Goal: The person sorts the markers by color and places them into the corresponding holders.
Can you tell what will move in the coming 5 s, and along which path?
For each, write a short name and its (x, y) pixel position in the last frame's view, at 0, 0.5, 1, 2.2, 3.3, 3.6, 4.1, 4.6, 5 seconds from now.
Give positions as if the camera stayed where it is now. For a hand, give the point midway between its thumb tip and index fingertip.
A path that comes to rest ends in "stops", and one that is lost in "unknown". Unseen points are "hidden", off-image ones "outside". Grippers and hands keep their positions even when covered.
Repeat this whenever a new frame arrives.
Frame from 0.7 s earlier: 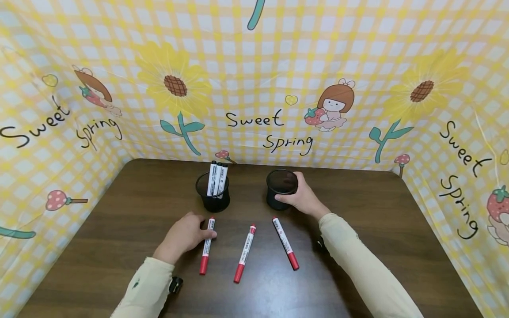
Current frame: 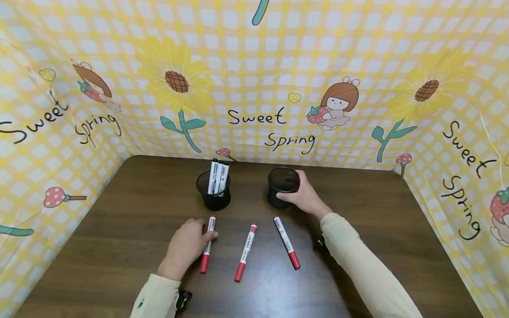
red-capped white marker: (208, 244) (209, 244) (206, 244) (238, 182) (282, 167) (283, 171) (282, 176) (281, 179) (280, 182)
left hand: (203, 231) (207, 229) (205, 229) (234, 172) (275, 162) (277, 169) (276, 175) (274, 179) (272, 181)

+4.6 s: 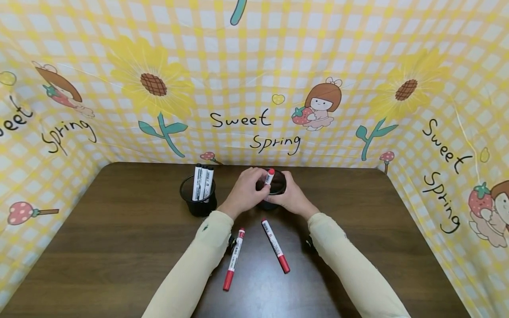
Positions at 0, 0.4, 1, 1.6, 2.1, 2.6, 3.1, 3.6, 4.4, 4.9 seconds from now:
red-capped white marker: (234, 259) (234, 259) (234, 259) (234, 259) (234, 259) (234, 259) (236, 251) (238, 250) (241, 220) (243, 190)
left hand: (261, 182) (259, 184) (259, 180) (238, 218) (231, 237) (231, 241) (231, 251) (231, 255) (233, 223) (237, 189)

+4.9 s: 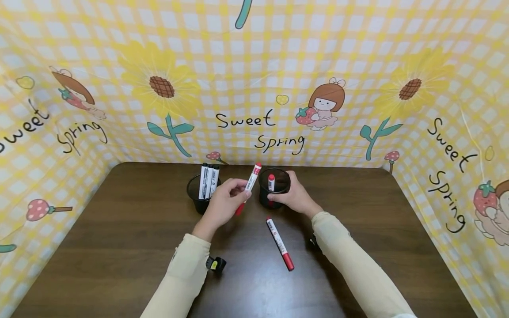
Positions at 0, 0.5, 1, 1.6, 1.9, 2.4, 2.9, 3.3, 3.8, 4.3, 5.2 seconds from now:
red-capped white marker: (248, 189) (259, 166) (267, 160) (267, 172) (269, 175) (266, 178) (267, 180) (275, 179) stops
red-capped white marker: (280, 245) (280, 245) (280, 245) (280, 245) (280, 245) (280, 245) (280, 245) (280, 245) (280, 245) (277, 242) (268, 230)
left hand: (242, 188) (251, 167) (260, 161) (260, 173) (260, 177) (258, 182) (259, 180) (254, 180) (264, 218) (268, 227) (265, 230)

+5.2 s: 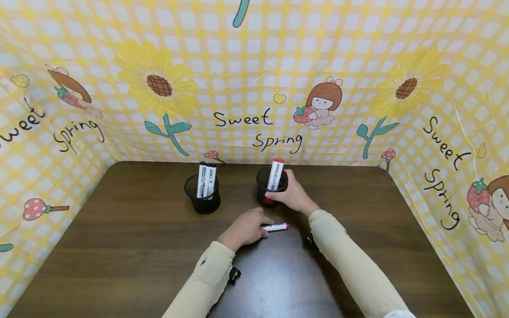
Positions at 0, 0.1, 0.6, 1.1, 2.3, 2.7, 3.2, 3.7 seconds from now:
red-capped white marker: (266, 228) (267, 228) (265, 218) (261, 187) (265, 168) (265, 175) stops
left hand: (263, 228) (264, 228) (259, 218) (255, 186) (258, 165) (257, 169) (262, 164) (260, 165)

